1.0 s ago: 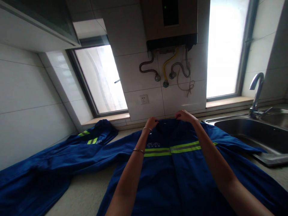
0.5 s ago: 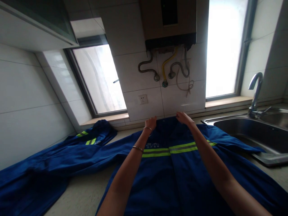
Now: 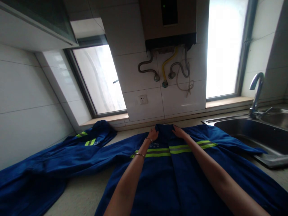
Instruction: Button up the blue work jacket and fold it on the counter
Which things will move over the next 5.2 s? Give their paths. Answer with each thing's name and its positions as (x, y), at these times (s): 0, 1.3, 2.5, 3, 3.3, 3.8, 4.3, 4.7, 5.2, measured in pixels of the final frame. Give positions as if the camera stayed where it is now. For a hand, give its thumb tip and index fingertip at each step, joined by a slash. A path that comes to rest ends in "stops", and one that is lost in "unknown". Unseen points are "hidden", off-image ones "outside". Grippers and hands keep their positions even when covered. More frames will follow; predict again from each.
left hand: (161, 134)/(158, 130) (163, 139)/(162, 134) (163, 140)/(162, 135) (163, 140)/(162, 135) (163, 140)/(163, 135) (162, 138)/(159, 133) (162, 139)/(159, 134) (166, 138)/(160, 134) (150, 135)/(150, 134)

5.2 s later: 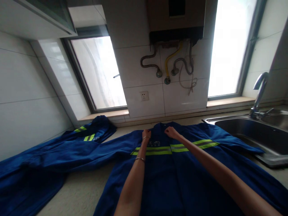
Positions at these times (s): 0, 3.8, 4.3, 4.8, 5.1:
blue work jacket with reflective stripes: (175, 169) (181, 191) (184, 189) stops
left hand: (150, 131)/(150, 131) (103, 139)/(103, 133) (138, 189)/(152, 176) (153, 191)/(156, 178) (154, 190)/(159, 181)
right hand: (165, 133)/(165, 134) (172, 145)/(175, 137) (163, 160)/(159, 156) (160, 165)/(158, 159) (161, 163)/(159, 155)

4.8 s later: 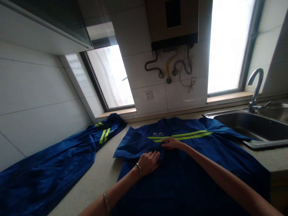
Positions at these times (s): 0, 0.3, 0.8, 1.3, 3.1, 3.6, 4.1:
left hand: (157, 161)/(159, 154) (158, 161)/(161, 156) (95, 113)/(95, 116) unknown
right hand: (162, 146)/(161, 143) (163, 145)/(161, 141) (167, 138)/(164, 140) (167, 138)/(165, 140) unknown

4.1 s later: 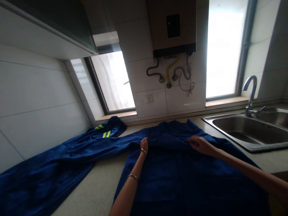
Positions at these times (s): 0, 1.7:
left hand: (146, 137)/(149, 138) (141, 142)/(140, 144)

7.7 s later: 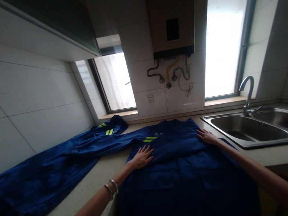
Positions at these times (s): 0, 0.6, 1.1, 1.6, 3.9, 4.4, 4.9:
left hand: (153, 157)/(154, 149) (111, 140)/(107, 139) unknown
right hand: (199, 134)/(197, 130) (192, 131)/(192, 127) (196, 138)/(192, 132) (208, 138)/(203, 130) unknown

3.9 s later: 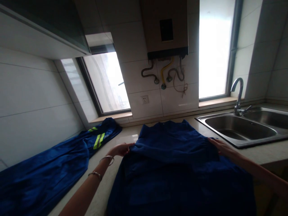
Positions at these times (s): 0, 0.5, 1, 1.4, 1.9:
left hand: (134, 144)/(129, 151) (131, 148)/(131, 148) (139, 144)/(137, 140) (153, 148)/(151, 141) (165, 157)/(167, 152)

